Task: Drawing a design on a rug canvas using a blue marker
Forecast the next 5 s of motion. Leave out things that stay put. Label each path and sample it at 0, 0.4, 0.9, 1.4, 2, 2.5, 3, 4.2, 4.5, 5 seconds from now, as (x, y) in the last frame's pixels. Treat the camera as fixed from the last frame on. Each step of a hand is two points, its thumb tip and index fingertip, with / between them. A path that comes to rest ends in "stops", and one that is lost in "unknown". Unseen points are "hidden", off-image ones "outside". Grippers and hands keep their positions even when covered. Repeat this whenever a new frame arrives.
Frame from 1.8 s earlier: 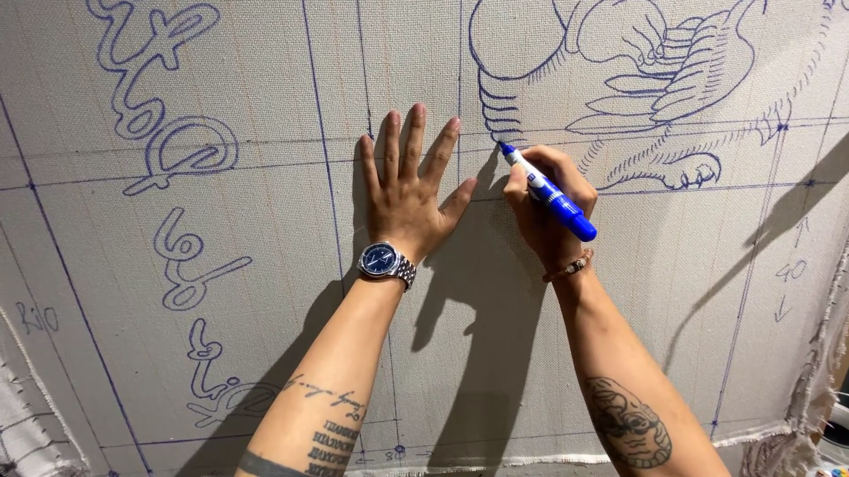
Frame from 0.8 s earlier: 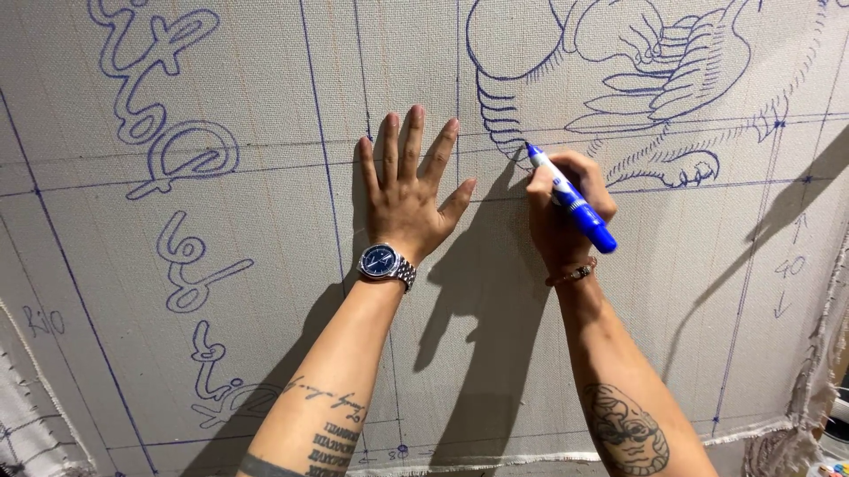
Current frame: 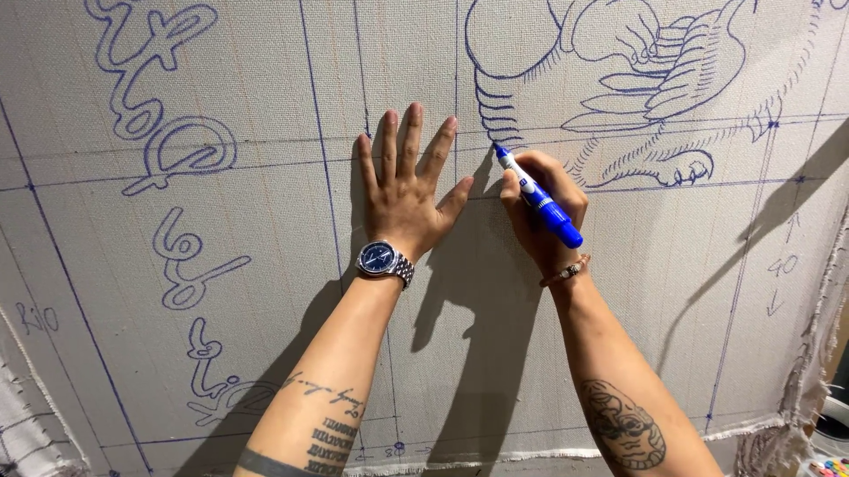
blue and white marker: (537, 195) (546, 200) (557, 199) (573, 209) (543, 208) (556, 211) (564, 208) (569, 218) (577, 215) (597, 221)
right hand: (505, 173)/(515, 156) (516, 174)/(523, 164) (531, 171)/(539, 163) (547, 176)/(554, 170) (517, 181)/(527, 168) (528, 181)/(536, 174) (543, 179)/(548, 173) (545, 187)/(549, 184) (558, 184)/(562, 181) (576, 187)/(579, 181)

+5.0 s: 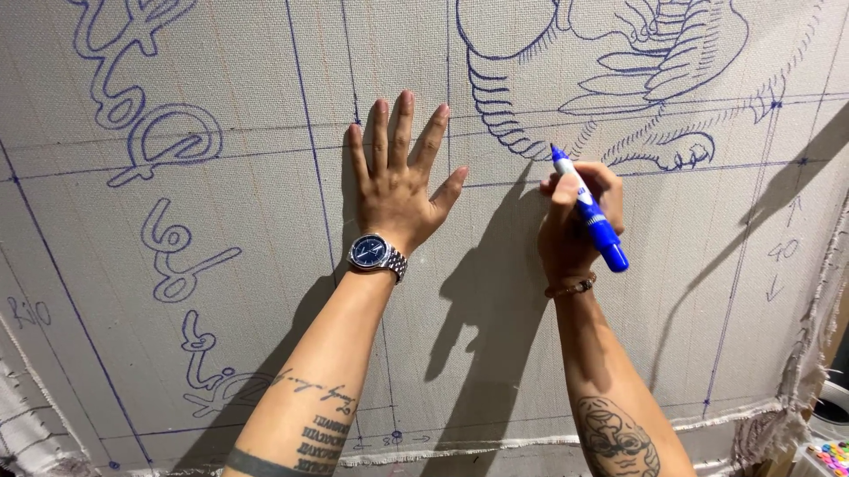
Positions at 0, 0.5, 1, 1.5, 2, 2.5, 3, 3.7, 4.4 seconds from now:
blue and white marker: (589, 208) (584, 213) (579, 203) (586, 202) (597, 199) (599, 214) (593, 209) (610, 201) (608, 206)
left hand: (467, 169)/(445, 107) (493, 189)/(495, 159) (510, 213)/(502, 174) stops
right hand: (568, 174)/(572, 168) (552, 183)/(567, 171) (542, 181)/(547, 166) (546, 181)/(550, 169) (560, 175)/(565, 165) (565, 189)/(569, 177) (558, 185)/(561, 174) (579, 177)/(581, 166) (572, 181)/(576, 173)

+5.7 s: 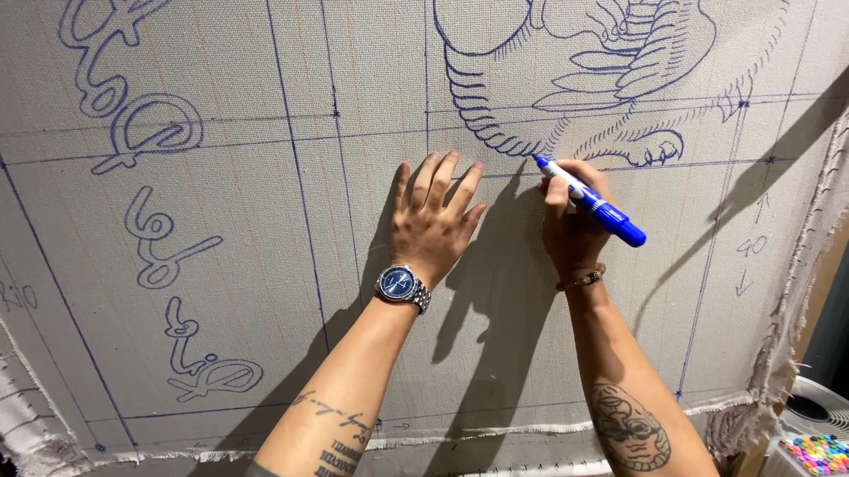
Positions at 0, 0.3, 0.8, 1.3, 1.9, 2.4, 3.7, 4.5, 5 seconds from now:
blue and white marker: (589, 200) (586, 196) (598, 191) (595, 209) (615, 210) (628, 227) (628, 214) (645, 208) (641, 204)
left hand: (484, 204)/(479, 166) (485, 204)/(479, 166) (484, 204)/(479, 165) (485, 205)/(479, 165) (485, 206)/(478, 166) (508, 217)/(510, 173) (535, 251)/(526, 185) (529, 250)/(521, 186) (528, 250)/(521, 186)
right hand: (557, 172)/(560, 164) (554, 172)/(555, 164) (568, 166)/(567, 158) (561, 176)/(570, 169) (584, 176)/(589, 169) (597, 195)/(608, 185) (600, 184)/(602, 179) (617, 178)/(622, 171) (614, 175)/(617, 168)

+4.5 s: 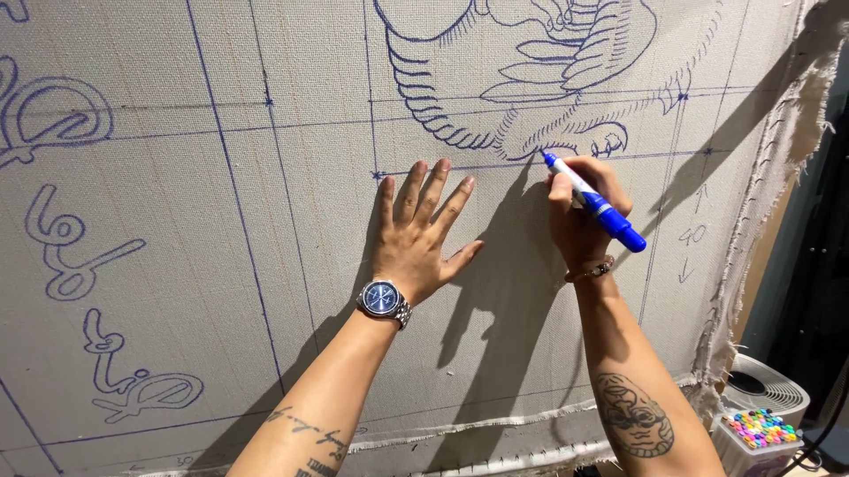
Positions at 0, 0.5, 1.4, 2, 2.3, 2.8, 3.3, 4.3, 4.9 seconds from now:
blue and white marker: (592, 200) (588, 197) (586, 199) (595, 194) (597, 192) (603, 195) (604, 192) (609, 191) (612, 194)
right hand: (564, 171)/(569, 163) (562, 168)/(564, 160) (559, 170)/(563, 162) (567, 166)/(570, 158) (569, 162)/(573, 157) (572, 167)/(576, 162) (576, 164)/(578, 158) (582, 162)/(583, 156) (585, 163)/(585, 160)

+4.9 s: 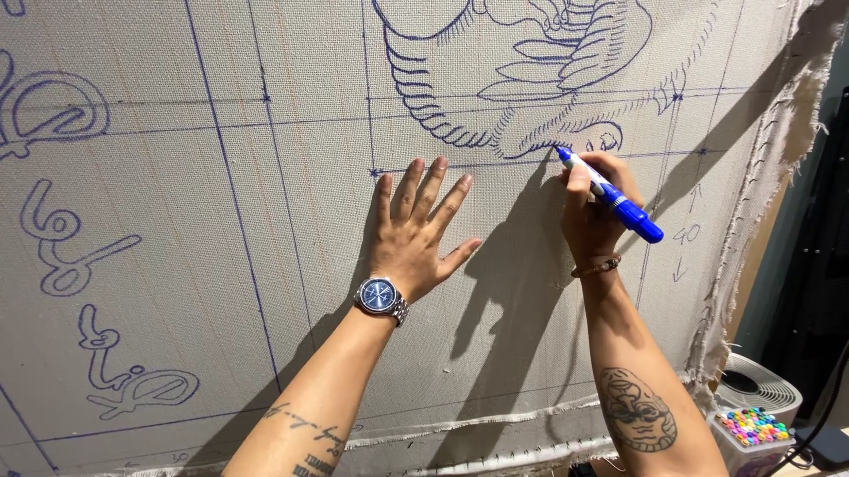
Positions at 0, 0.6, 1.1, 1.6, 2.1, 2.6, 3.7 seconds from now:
blue and white marker: (609, 193) (617, 195) (616, 191) (617, 194) (622, 195) (629, 196) (638, 204)
right hand: (582, 163)/(582, 159) (589, 161)/(587, 160) (587, 159)/(588, 155) (590, 161)/(590, 159) (592, 161)/(591, 160) (603, 164)/(601, 162) (612, 172)/(610, 167)

